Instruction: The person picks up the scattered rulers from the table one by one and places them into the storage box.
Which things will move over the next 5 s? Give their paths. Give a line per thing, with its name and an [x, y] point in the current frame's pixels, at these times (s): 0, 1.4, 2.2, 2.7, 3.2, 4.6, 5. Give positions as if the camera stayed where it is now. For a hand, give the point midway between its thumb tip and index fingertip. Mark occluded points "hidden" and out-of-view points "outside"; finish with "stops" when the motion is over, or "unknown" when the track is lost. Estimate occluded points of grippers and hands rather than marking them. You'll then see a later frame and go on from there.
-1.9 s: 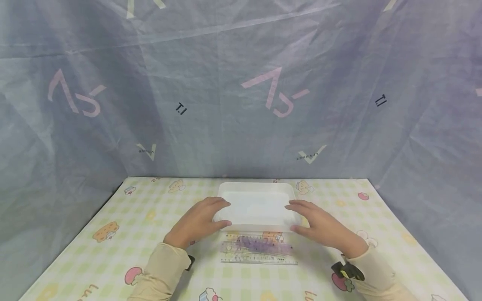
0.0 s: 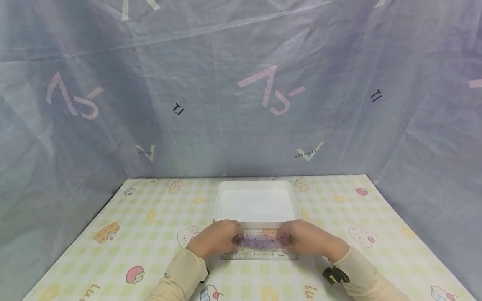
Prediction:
purple patterned ruler: [261, 242] [262, 243] [256, 204] [258, 201] [256, 208] [256, 218] [256, 218]
left hand: [240, 245] [240, 247] [236, 205] [238, 203] [237, 209] [237, 216] [237, 216]
right hand: [281, 246] [284, 246] [281, 207] [280, 204] [279, 211] [278, 215] [278, 216]

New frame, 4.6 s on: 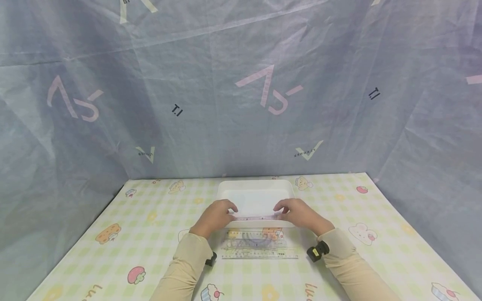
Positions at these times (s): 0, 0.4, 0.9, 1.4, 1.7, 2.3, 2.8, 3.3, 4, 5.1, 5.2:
left hand: [237, 215] [237, 216] [241, 211] [253, 234] [254, 243] [249, 255] [247, 255] [247, 256] [248, 255] [246, 240] [245, 237]
right hand: [278, 214] [278, 215] [272, 213] [278, 234] [280, 243] [283, 251] [284, 253] [285, 255] [284, 255] [286, 247] [286, 242]

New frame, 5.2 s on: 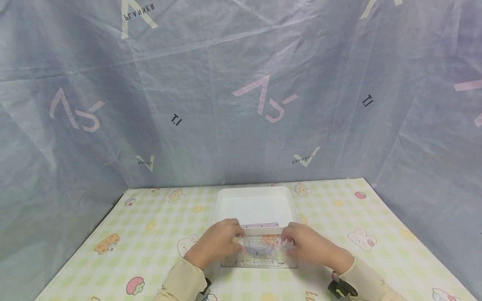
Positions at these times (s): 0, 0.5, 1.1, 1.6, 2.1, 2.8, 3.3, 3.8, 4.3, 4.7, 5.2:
clear lilac-tinted ruler: [262, 246] [262, 231] [262, 222] stops
left hand: [245, 243] [243, 230] [243, 222] [241, 225] [243, 224] [245, 229] [246, 231] [246, 231] [252, 243] [255, 263] [252, 265]
right hand: [286, 248] [285, 234] [282, 225] [283, 228] [283, 227] [279, 224] [279, 225] [278, 224] [270, 236] [269, 252] [275, 259]

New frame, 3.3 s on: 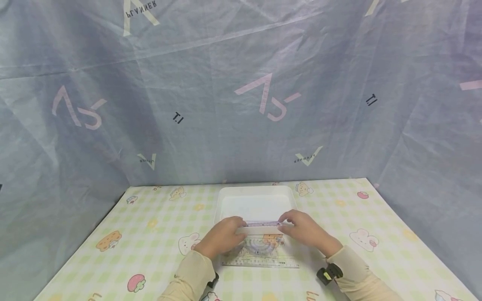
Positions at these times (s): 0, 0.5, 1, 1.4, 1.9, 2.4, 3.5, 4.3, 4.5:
left hand: [247, 230] [248, 230] [253, 242] [256, 262] [253, 264] [249, 262] [252, 261] [258, 264] [259, 264]
right hand: [281, 225] [280, 223] [271, 235] [270, 251] [276, 258] stops

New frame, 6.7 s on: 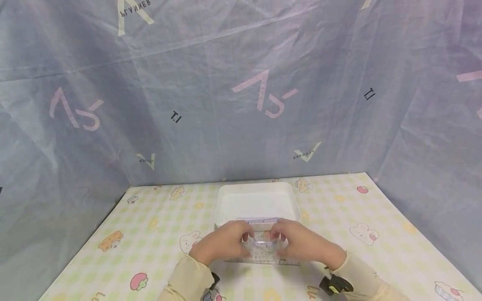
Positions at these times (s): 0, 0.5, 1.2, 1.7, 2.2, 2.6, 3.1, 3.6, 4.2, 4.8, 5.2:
clear straight ruler: [264, 240] [263, 237] [262, 227] [261, 222] stops
left hand: [252, 247] [251, 241] [244, 233] [243, 225] [247, 226] [248, 228] [248, 230] [249, 230] [249, 232] [254, 247] [252, 257]
right hand: [275, 248] [277, 241] [282, 228] [285, 223] [284, 222] [280, 227] [279, 229] [278, 229] [276, 230] [272, 243] [276, 256]

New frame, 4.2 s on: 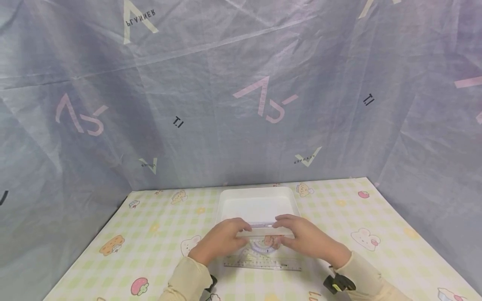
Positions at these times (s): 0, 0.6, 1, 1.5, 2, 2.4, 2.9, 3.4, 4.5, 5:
left hand: [250, 236] [254, 250] [253, 261] [253, 262] [250, 267] [250, 266] [252, 269] [258, 269] [261, 262] [258, 253]
right hand: [277, 234] [273, 247] [277, 260] [280, 264] [281, 266] [282, 266] [282, 267] [280, 266] [279, 260] [276, 250]

